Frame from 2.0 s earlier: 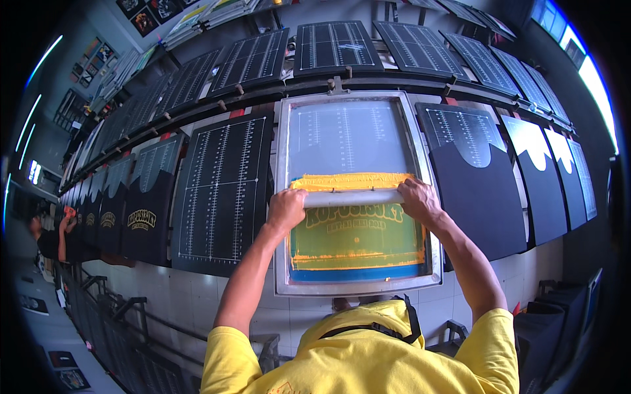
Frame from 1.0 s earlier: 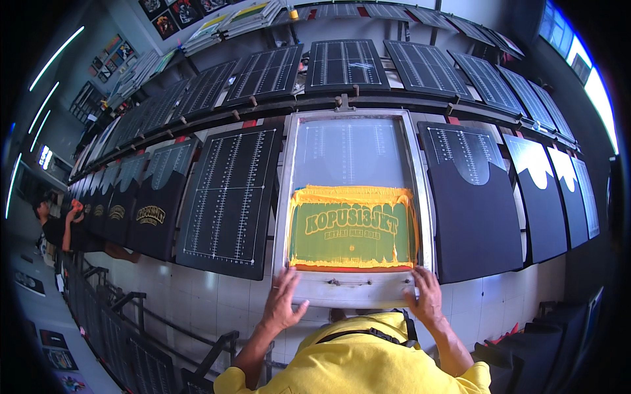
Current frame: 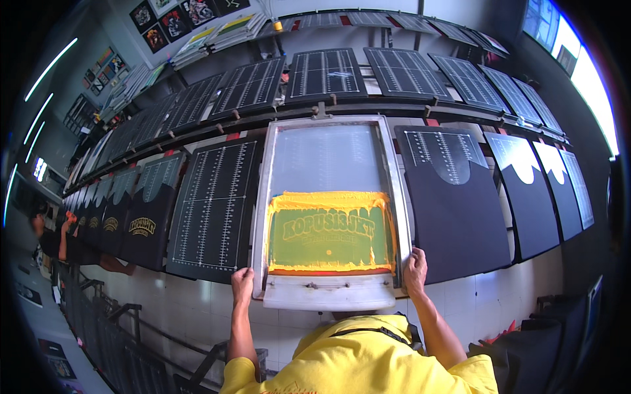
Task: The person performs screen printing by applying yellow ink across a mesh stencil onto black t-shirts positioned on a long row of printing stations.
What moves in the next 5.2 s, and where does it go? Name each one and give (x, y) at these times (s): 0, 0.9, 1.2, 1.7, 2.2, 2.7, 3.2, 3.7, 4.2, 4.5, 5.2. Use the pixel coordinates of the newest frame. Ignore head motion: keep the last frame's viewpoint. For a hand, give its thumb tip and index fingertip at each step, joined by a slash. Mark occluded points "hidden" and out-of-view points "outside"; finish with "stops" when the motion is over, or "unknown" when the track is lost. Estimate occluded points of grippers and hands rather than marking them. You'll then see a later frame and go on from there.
aluminium screen printing frame with mesh stencil: (328, 202) (449, 199) (453, 197) (451, 194) (447, 194) (452, 194) stops
squeegee with metal handle: (328, 291) (450, 288) (457, 279) (454, 277) (451, 279) (458, 274) (461, 265) (456, 228) (449, 193) (455, 233) (466, 262)
left hand: (251, 268)/(253, 273) (377, 277)/(376, 281) (389, 269)/(387, 275) (387, 266)/(385, 271) (385, 268)/(381, 277) (399, 267)/(392, 265) (459, 294)/(456, 295) (459, 284)/(460, 292) (458, 286)/(454, 301) (457, 286)/(453, 300) (447, 282)/(446, 263)
right hand: (413, 256)/(412, 249) (508, 250)/(506, 242) (511, 244)/(508, 237) (508, 240)/(505, 234) (504, 241)/(502, 235) (507, 241)/(509, 231) (488, 274)/(485, 258) (479, 234)/(481, 223) (471, 198)/(471, 189) (478, 232)/(478, 225) (485, 264)/(482, 251)

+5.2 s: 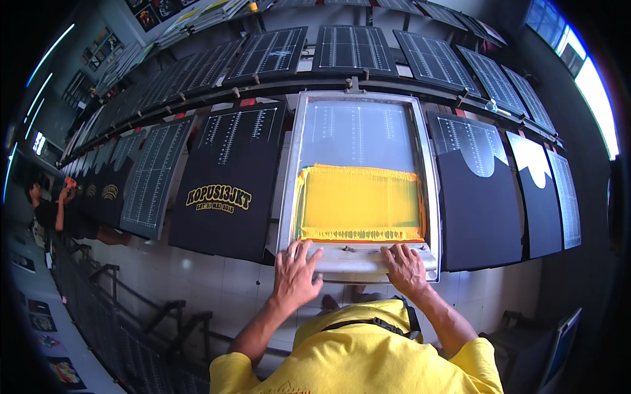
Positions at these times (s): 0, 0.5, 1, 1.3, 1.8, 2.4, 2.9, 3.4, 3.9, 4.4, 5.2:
squeegee with metal handle: (360, 258) (359, 231) (358, 214) (357, 267) (358, 192) (355, 264) (358, 192) (357, 269) (361, 275) (353, 277) (352, 274)
left hand: (320, 275)/(319, 253) (307, 232)/(313, 220) (300, 215)/(311, 204) (299, 267)/(308, 254) (302, 193)/(313, 183) (298, 260)/(305, 250) (304, 191)/(314, 184) (297, 272)/(308, 258) (311, 284)/(302, 257) (270, 249)/(269, 253) (263, 236)/(271, 237)
right hand: (391, 267)/(386, 250) (412, 237)/(409, 228) (412, 223)/(408, 212) (408, 277)/(408, 257) (409, 198)/(408, 194) (408, 269)/(406, 256) (410, 198)/(409, 194) (406, 285)/(406, 263) (404, 282)/(416, 261) (433, 251)/(431, 249) (433, 240)/(432, 237)

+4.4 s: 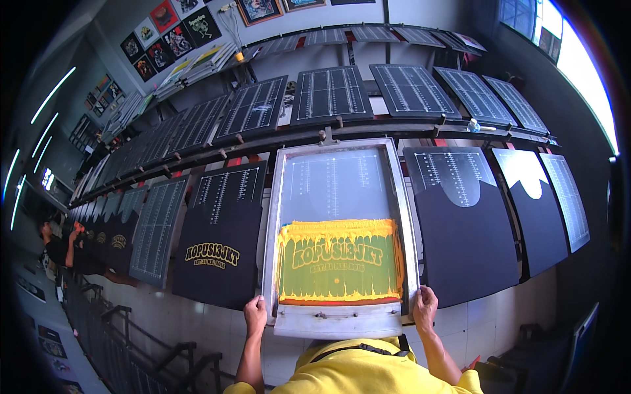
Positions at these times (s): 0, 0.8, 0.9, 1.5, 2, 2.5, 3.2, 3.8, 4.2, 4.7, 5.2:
aluminium screen printing frame with mesh stencil: (337, 227) (338, 225) (339, 226) (445, 221) (467, 216) (464, 214) (470, 217) (480, 216) stops
squeegee with metal handle: (338, 320) (336, 317) (338, 319) (448, 317) (472, 302) (471, 300) (475, 299) (485, 287) (484, 255) (472, 212) (485, 276)
left hand: (261, 297)/(261, 300) (254, 286)/(261, 287) (253, 288)/(260, 289) (365, 299)/(367, 300) (403, 287)/(400, 292) (402, 286)/(400, 292) (405, 289)/(399, 290) (479, 315)/(475, 317) (480, 306)/(478, 322) (476, 310)/(471, 326) (475, 310)/(472, 325)
right hand: (418, 289)/(416, 287) (417, 279)/(416, 275) (420, 280)/(419, 275) (509, 272)/(507, 267) (523, 259)/(520, 255) (521, 257)/(518, 253) (522, 258)/(523, 249) (504, 294)/(502, 280) (502, 260)/(504, 248) (491, 217)/(491, 208) (504, 279)/(504, 268)

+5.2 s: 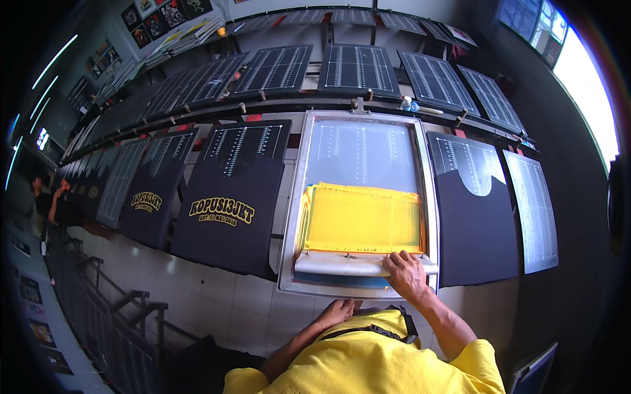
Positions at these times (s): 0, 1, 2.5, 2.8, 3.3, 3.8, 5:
squeegee with metal handle: (361, 264) (361, 224) (360, 240) (355, 278) (361, 204) (356, 281) (352, 291)
left hand: (352, 298)/(350, 313) (313, 223)/(318, 216) (301, 238)/(311, 229) (302, 271)/(309, 263) (309, 200)/(319, 195) (299, 277)/(310, 267) (274, 257)/(275, 259)
right hand: (387, 275)/(386, 263) (409, 237)/(408, 226) (409, 251)/(406, 243) (405, 286)/(403, 274) (410, 212)/(408, 208) (405, 293)/(405, 275) (432, 261)/(430, 258)

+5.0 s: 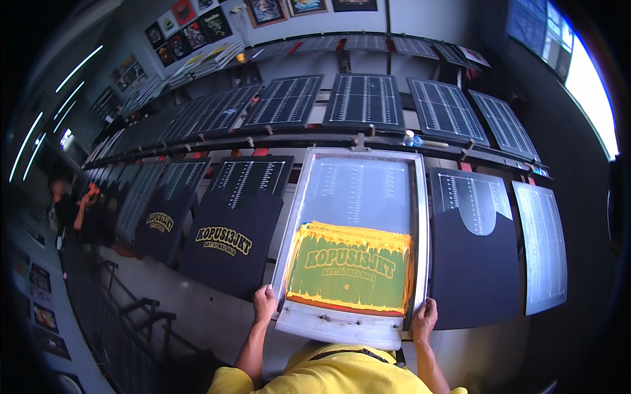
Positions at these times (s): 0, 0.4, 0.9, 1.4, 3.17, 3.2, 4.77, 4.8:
aluminium screen printing frame with mesh stencil: (355, 233) (355, 230) (357, 234) (363, 235) (465, 243) (466, 241) (473, 241) (473, 241)
squeegee with metal handle: (340, 326) (342, 323) (343, 324) (347, 327) (462, 325) (461, 323) (484, 294) (484, 287)
left hand: (270, 286)/(272, 288) (273, 282)/(274, 289) (274, 281)/(275, 286) (269, 283)/(268, 290) (399, 303)/(394, 310) (402, 301)/(397, 308) (464, 330)/(462, 339) (464, 331)/(461, 341)
right hand: (425, 303)/(425, 300) (428, 300)/(427, 296) (427, 300)/(425, 297) (434, 300)/(434, 295) (515, 291)/(513, 287) (511, 291)/(511, 286) (497, 300)/(501, 292) (497, 295)/(501, 285)

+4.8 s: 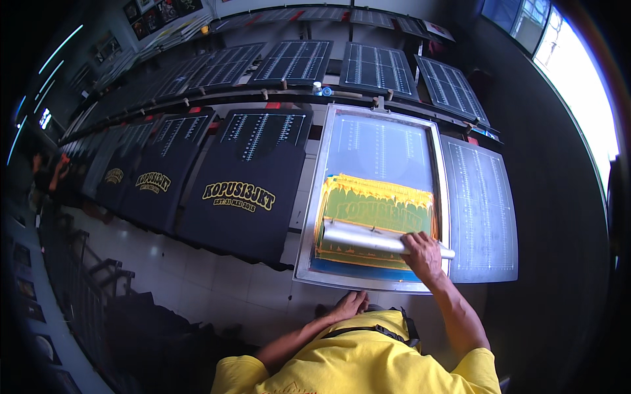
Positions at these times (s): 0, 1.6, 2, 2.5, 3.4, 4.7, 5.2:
squeegee with metal handle: (383, 240) (379, 265) (377, 266) (384, 199) (381, 208) (382, 199) (375, 273)
left hand: (365, 289)/(367, 302) (336, 280)/(337, 259) (327, 258)/(331, 250) (327, 198)/(339, 191) (327, 203)/(337, 197) (329, 191)/(339, 187) (317, 266)/(327, 258)
right hand: (404, 254)/(405, 242) (397, 274)/(393, 262) (425, 272)/(425, 260) (430, 213)/(428, 208) (428, 225)/(428, 220) (431, 215)/(429, 209) (424, 285)/(424, 272)

